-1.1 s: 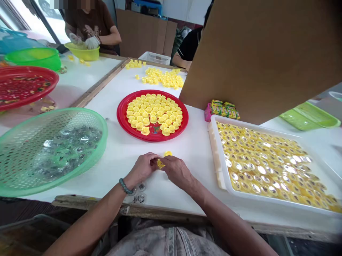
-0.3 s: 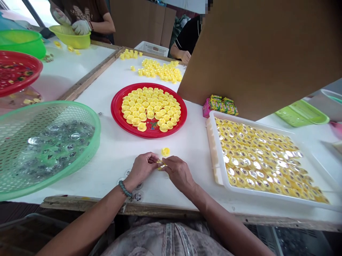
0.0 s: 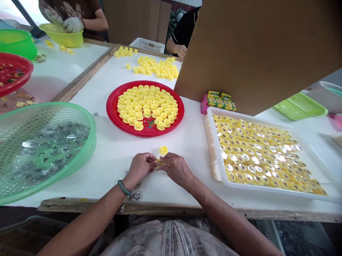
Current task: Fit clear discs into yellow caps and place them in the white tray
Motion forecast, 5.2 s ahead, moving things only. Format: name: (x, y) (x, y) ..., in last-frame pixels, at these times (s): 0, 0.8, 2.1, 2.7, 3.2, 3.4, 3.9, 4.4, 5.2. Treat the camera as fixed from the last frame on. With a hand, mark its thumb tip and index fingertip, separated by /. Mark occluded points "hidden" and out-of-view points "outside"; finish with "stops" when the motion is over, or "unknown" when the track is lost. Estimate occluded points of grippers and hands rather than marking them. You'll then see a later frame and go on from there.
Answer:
yellow cap: (159, 164) (159, 164) hidden (310, 156) hidden hidden hidden hidden hidden
clear printed disc: (159, 162) (159, 162) hidden (312, 154) hidden hidden hidden hidden hidden

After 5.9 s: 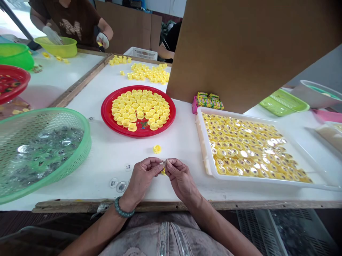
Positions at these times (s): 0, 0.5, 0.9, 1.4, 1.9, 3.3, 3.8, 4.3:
yellow cap: (157, 149) (157, 149) (157, 149) (158, 149) (163, 156) (164, 156) (280, 143) hidden
clear printed disc: (164, 164) (168, 169) (170, 166) (176, 162) (164, 153) (169, 154) (290, 141) hidden
left hand: (164, 165)/(163, 163) (168, 171)/(168, 171) (172, 163)/(169, 166) (166, 155)/(162, 153) (162, 157)/(166, 151) (168, 153)/(162, 152) unknown
right hand: (168, 164)/(168, 167) (170, 169)/(169, 172) (174, 170)/(170, 159) (175, 165)/(173, 158) (169, 155)/(164, 152) (172, 158)/(172, 157) (283, 142)/(282, 141) (292, 143)/(288, 145)

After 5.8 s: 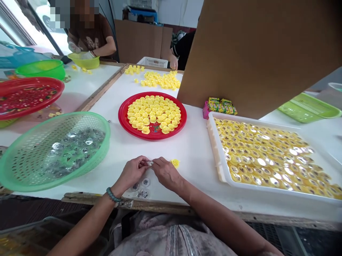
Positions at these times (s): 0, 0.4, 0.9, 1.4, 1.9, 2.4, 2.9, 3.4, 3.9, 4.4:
clear printed disc: (150, 163) (164, 164) (178, 183) (195, 174) (192, 171) (178, 175) (179, 174) (179, 172) (179, 171) (174, 165)
left hand: (148, 166)/(150, 163) (164, 163)/(163, 161) (177, 180)/(177, 167) (174, 168)/(188, 164) (180, 165)/(178, 161) (180, 172)/(178, 177) (179, 170)/(179, 172) (179, 169)/(179, 171) (172, 162)/(174, 162) (172, 161)/(175, 164)
right hand: (155, 168)/(153, 170) (167, 162)/(164, 165) (182, 187)/(176, 178) (195, 178)/(190, 167) (191, 174)/(190, 166) (180, 181)/(176, 172) (181, 177)/(176, 167) (180, 178)/(178, 167) (176, 174)/(177, 167) (174, 168)/(174, 164)

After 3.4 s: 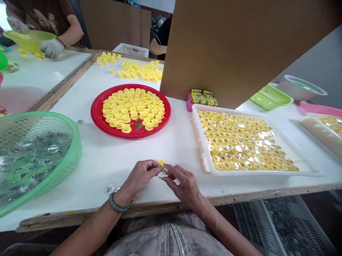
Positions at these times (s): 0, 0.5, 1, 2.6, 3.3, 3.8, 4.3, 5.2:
yellow cap: (161, 164) (161, 164) (159, 163) (291, 134) hidden hidden hidden hidden
clear printed disc: (165, 171) (166, 169) (160, 163) (289, 133) hidden hidden hidden hidden
bunch of yellow caps: hidden hidden hidden hidden hidden (129, 122) (123, 121) (119, 119)
left hand: (165, 168)/(165, 170) (158, 161)/(160, 161) (158, 160)/(161, 162) unknown
right hand: (166, 177)/(163, 166) (163, 173)/(163, 165) (160, 167)/(160, 162) (286, 136)/(282, 137) unknown

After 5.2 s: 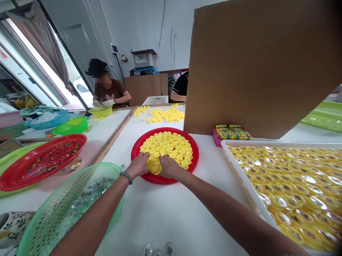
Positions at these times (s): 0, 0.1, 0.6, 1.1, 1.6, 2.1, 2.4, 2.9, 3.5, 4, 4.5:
bunch of yellow caps: (154, 165) (154, 165) (156, 165) (156, 165) (159, 162) (186, 206) (185, 201) (183, 199) stops
clear printed disc: hidden hidden hidden hidden hidden hidden hidden hidden (186, 227) (192, 227) (211, 215)
left hand: (151, 172)/(150, 157) (151, 173)/(149, 158) (152, 175)/(154, 159) (153, 174)/(156, 159) (158, 172)/(158, 154) (191, 221)/(182, 194) (183, 213)/(180, 185) (155, 236)/(155, 237) (180, 244)/(186, 243) (186, 246)/(188, 244) (194, 249)/(198, 242)
right hand: (159, 176)/(160, 161) (159, 174)/(160, 161) (157, 175)/(161, 162) (158, 175)/(158, 162) (162, 174)/(161, 157) (193, 219)/(184, 198) (192, 212)/(184, 187) (193, 241)/(184, 235) (202, 253)/outside (199, 238)/(197, 244) (217, 243)/(214, 247)

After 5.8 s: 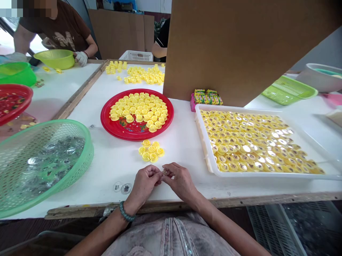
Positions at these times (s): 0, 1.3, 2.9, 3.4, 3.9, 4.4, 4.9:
yellow cap: hidden (165, 171) (315, 145) (298, 137) hidden hidden hidden
clear printed disc: (163, 173) (164, 168) (317, 143) (300, 135) hidden hidden hidden
clear printed disc: (171, 167) (171, 167) (171, 167) (171, 167) (171, 167) (171, 167) (142, 176)
left hand: (163, 172)/(161, 175) (162, 172)/(165, 163) unknown
right hand: (163, 176)/(162, 169) (166, 174)/(165, 172) (313, 143)/(318, 143) (298, 133)/(302, 134) (268, 133)/(265, 125) (159, 181)/(158, 184) (152, 181)/(146, 180)

